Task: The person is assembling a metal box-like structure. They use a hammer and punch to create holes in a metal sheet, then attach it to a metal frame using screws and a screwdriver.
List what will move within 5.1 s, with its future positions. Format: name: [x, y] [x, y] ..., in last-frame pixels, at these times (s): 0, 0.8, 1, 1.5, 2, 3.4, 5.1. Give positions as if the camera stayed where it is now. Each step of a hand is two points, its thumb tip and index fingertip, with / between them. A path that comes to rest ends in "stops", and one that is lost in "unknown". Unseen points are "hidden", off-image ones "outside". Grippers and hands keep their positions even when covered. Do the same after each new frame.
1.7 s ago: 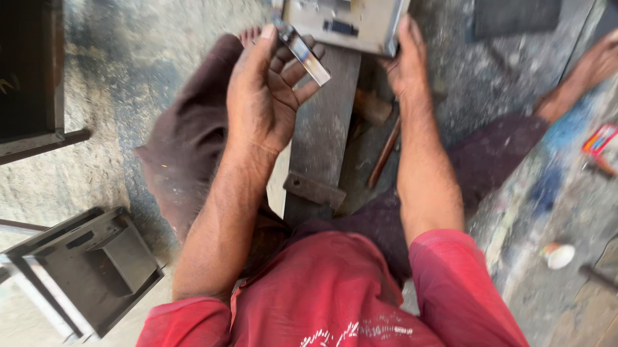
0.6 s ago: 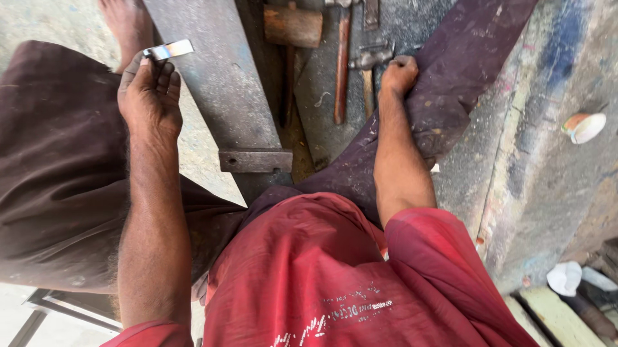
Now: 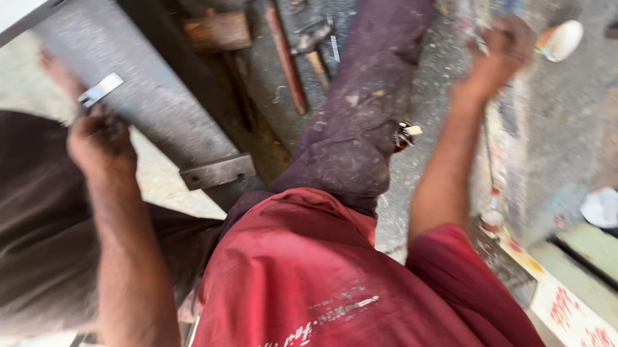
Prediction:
ball-peen hammer with reddish handle: [284, 53] [284, 53] [284, 53] [284, 53] [284, 53] [283, 126] [269, 143]
short tapered metal punch: hidden [436, 78] [451, 96] hidden hidden hidden hidden
thick steel plate with hole and notch: [218, 172] [222, 175] [218, 172] [223, 171] [226, 173] [179, 200] [179, 200]
left hand: [101, 114]/[88, 85] [206, 164]/[200, 149] [218, 159]/[217, 149] [201, 143]/[194, 137] [207, 146]/[198, 138] unknown
right hand: [499, 21]/[510, 12] [444, 50]/[445, 45] [463, 68]/[467, 63] [368, 21]/[368, 10] [358, 2]/outside [314, 156]/[312, 134] [307, 181]/[303, 151]

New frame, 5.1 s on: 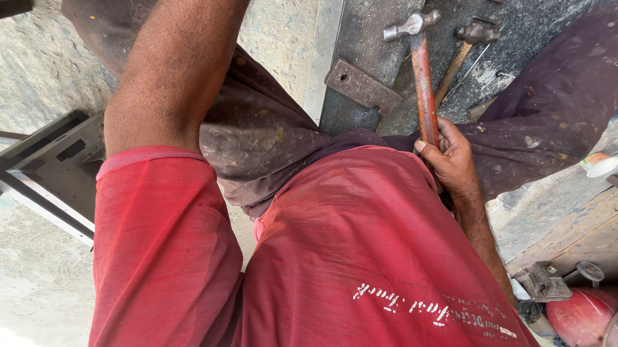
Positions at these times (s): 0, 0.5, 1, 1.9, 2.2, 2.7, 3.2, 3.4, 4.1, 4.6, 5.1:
ball-peen hammer with reddish handle: [423, 92] [422, 92] [456, 18] outside [597, 85] [530, 23] outside outside outside outside outside
right hand: [418, 145]/[425, 117] [418, 145]/[427, 117] [442, 88]/[468, 48] [449, 66]/[478, 19] [478, 80]/[518, 40] [453, 79]/[504, 29] [403, 43]/outside [401, 43]/outside [412, 41]/outside [414, 42]/outside [417, 43]/outside

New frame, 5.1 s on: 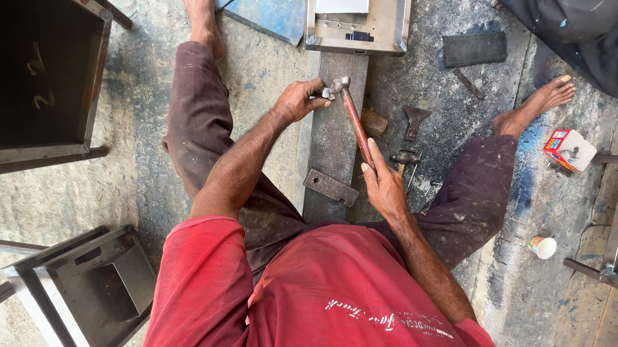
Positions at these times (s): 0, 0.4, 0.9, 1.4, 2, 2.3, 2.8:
small flat metal latch strip: [326, 97] [325, 98] [322, 100] [322, 107] [321, 116] stops
ball-peen hammer with reddish handle: [357, 127] [373, 116] [408, 128] [374, 167] [355, 203] [359, 206] [351, 211]
short tapered metal punch: [326, 93] [326, 95] [324, 97] [329, 101] [320, 99] [325, 151] [318, 154]
left hand: [328, 106]/[322, 96] [330, 106]/[322, 97] [328, 106]/[319, 95] [332, 111]/[328, 99] [324, 114]/[319, 109] [320, 157]/[318, 146] [293, 143]/[290, 136]
right hand: [365, 168]/[373, 140] [382, 168]/[392, 141] [391, 174]/[407, 148] [382, 197]/[386, 174] [367, 223]/[361, 213] [367, 228]/[365, 214] [382, 212]/[385, 197]

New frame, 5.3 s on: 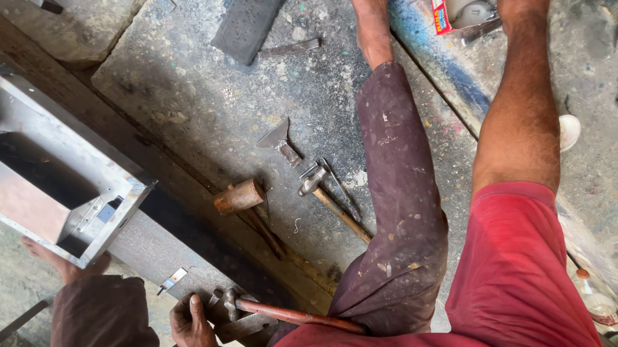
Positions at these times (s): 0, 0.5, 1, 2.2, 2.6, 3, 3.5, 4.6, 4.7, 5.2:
small flat metal latch strip: [173, 280] [173, 280] [173, 280] [119, 314] [110, 315] [128, 298] [158, 260] [157, 256] [157, 257] [127, 296]
ball-peen hammer with reddish handle: [290, 316] [290, 316] [290, 316] [290, 316] [290, 316] [290, 316] [293, 297] [197, 253] [190, 254] [302, 275]
small hollow metal sleeve: hidden hidden hidden [192, 253] [180, 270] [170, 291] stops
left hand: [194, 299]/[192, 298] [192, 299]/[191, 299] [197, 297]/[198, 298] [135, 293]/[137, 284] [132, 293]/[143, 282] [147, 275]/[151, 268] [165, 240]/[170, 235] [165, 237]/[164, 232] [164, 238]/[164, 233] [147, 264]/[147, 257]

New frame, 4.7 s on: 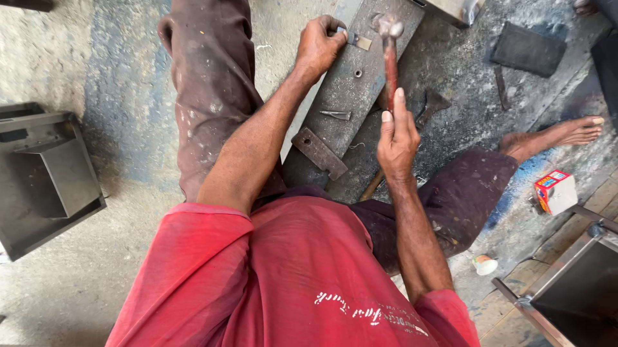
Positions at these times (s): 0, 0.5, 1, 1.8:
small flat metal latch strip: [357, 40] [325, 24] [360, 147] [420, 156]
ball-peen hammer with reddish handle: [392, 82] [362, 174] [333, 187] [311, 198]
left hand: [346, 31]/[343, 26] [330, 24]/[330, 19] [350, 151]/[352, 133] [356, 140]/[355, 136]
right hand: [385, 114]/[397, 88] [368, 189]/[373, 167] [358, 181]/[353, 168] [419, 162]/[415, 157]

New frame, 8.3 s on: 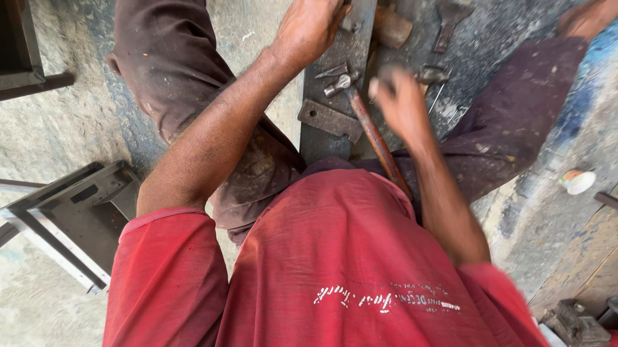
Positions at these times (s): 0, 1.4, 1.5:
ball-peen hammer with reddish handle: [375, 137] [411, 59] [437, 59]
right hand: [370, 87]/[378, 75] [422, 117]/[440, 72] [430, 118]/[454, 74]

